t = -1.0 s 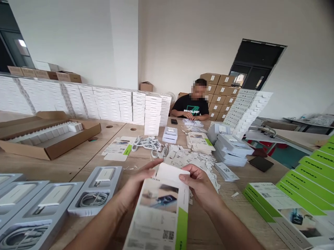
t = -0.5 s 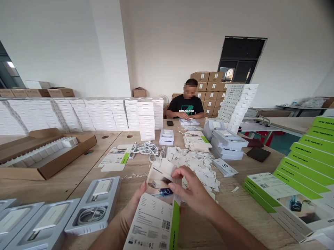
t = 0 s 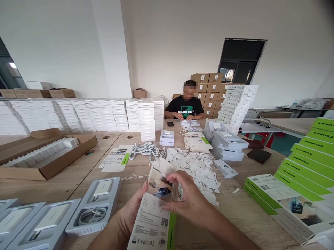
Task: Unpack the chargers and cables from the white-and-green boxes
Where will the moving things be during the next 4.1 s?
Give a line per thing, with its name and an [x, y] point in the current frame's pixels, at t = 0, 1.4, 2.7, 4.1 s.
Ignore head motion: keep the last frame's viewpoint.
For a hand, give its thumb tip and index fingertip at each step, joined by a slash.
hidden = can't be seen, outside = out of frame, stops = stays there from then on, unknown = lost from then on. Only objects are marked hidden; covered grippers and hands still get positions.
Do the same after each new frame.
white-and-green charger box: [156, 212] [165, 189] [157, 219] [151, 222]
right hand: [166, 205]/[168, 181] [176, 175]/[169, 179] [177, 181]/[180, 187] [171, 191]/[164, 184]

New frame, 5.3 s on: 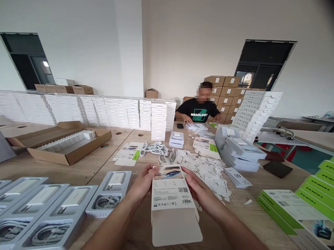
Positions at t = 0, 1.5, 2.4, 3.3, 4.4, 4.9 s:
white-and-green charger box: [172, 194] hidden [167, 169] [165, 167] [176, 173] [173, 169]
white tray with charger and cable: [110, 192] [110, 192] [110, 192] [110, 192] [110, 192] [106, 199]
small white leaflet: hidden [229, 172] [187, 165] [182, 170] hidden hidden
right hand: [188, 175]/[181, 168] [232, 175]/[229, 176] [195, 178]/[186, 170] [196, 181]/[183, 172] [186, 185]/[179, 175] [117, 200]/[112, 177]

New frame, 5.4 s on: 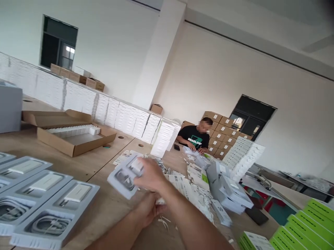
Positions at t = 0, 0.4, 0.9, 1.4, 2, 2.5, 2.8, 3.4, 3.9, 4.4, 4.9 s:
white-and-green charger box: [173, 184] [172, 181] [171, 180] [169, 175] [174, 210] [165, 218] [164, 221] [163, 226] [164, 222] [164, 216] [168, 188]
white tray with charger and cable: [128, 174] [201, 170] [194, 174] hidden hidden hidden hidden hidden hidden hidden hidden
right hand: [136, 182]/[138, 161] [207, 172]/[209, 165] [197, 180]/[201, 169] [190, 177]/[193, 168] [188, 193]/[186, 182] [186, 192]/[181, 186] [182, 198]/[179, 197] [179, 204]/[179, 207] [184, 198]/[175, 194] [183, 198]/[179, 186] [165, 210]/[177, 182]

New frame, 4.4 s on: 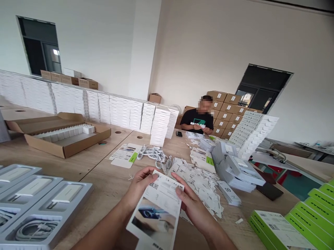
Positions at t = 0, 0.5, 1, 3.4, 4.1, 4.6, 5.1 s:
white-and-green charger box: [158, 208] [163, 178] [289, 222] hidden hidden [281, 222] [281, 222]
white-and-green charger box: [125, 154] [125, 154] [125, 154] [123, 158] [126, 153] [159, 193] [163, 233]
left hand: [158, 175]/[158, 173] [153, 168]/[147, 165] [160, 174]/[151, 156] [165, 203]/[170, 198] [157, 184]/[156, 193] [146, 169]/[152, 167] [167, 199]/[172, 194]
right hand: [179, 186]/[176, 174] [162, 200]/[173, 170] [290, 237]/[294, 215] [123, 169]/[122, 165] [127, 148]/[128, 150] [174, 182]/[170, 186] [183, 202]/[180, 199]

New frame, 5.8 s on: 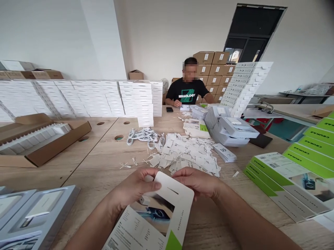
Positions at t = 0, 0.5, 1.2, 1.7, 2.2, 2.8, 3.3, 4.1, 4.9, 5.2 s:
white-and-green charger box: [154, 221] [153, 216] [156, 186] [156, 199] [162, 175] [163, 182] [160, 195] [154, 207] [154, 209] [155, 206]
left hand: [163, 185]/[165, 180] [159, 178]/[161, 174] [130, 157]/[167, 162] [153, 169]/[177, 188] [155, 164]/[163, 159] [150, 159]/[138, 144] [149, 163]/[151, 162] [154, 170]/[157, 169] [157, 173]/[160, 171] [158, 174]/[160, 171]
right hand: [173, 179]/[170, 184] [177, 182]/[177, 185] [176, 161]/[179, 147] [174, 165]/[174, 170] [176, 167]/[167, 180] [178, 159]/[176, 149] [182, 155]/[176, 153] [176, 166]/[178, 170] [176, 167]/[179, 176] [174, 167]/[173, 174]

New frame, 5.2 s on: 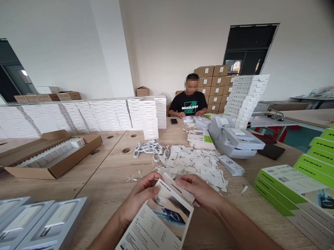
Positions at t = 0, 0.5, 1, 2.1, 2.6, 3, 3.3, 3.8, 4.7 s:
white-and-green charger box: [159, 219] [161, 217] [168, 227] [169, 238] [168, 234] [166, 241] [165, 239] [167, 242] outside
small white hang tab: hidden hidden hidden [166, 194] [161, 180] [167, 187] [165, 188] [169, 186] [165, 217]
left hand: [162, 186]/[164, 183] [162, 186]/[163, 172] [164, 205]/[171, 208] [167, 199]/[171, 209] [160, 179]/[164, 199] [163, 189]/[169, 209] [164, 194]/[170, 200] [164, 190]/[170, 207] [167, 216]/[162, 224]
right hand: [177, 180]/[177, 187] [180, 178]/[180, 187] [174, 190]/[179, 200] [174, 186]/[177, 195] [192, 165]/[190, 165] [176, 184]/[172, 182] [174, 188]/[169, 182] [177, 185]/[176, 180] [172, 205]/[169, 204]

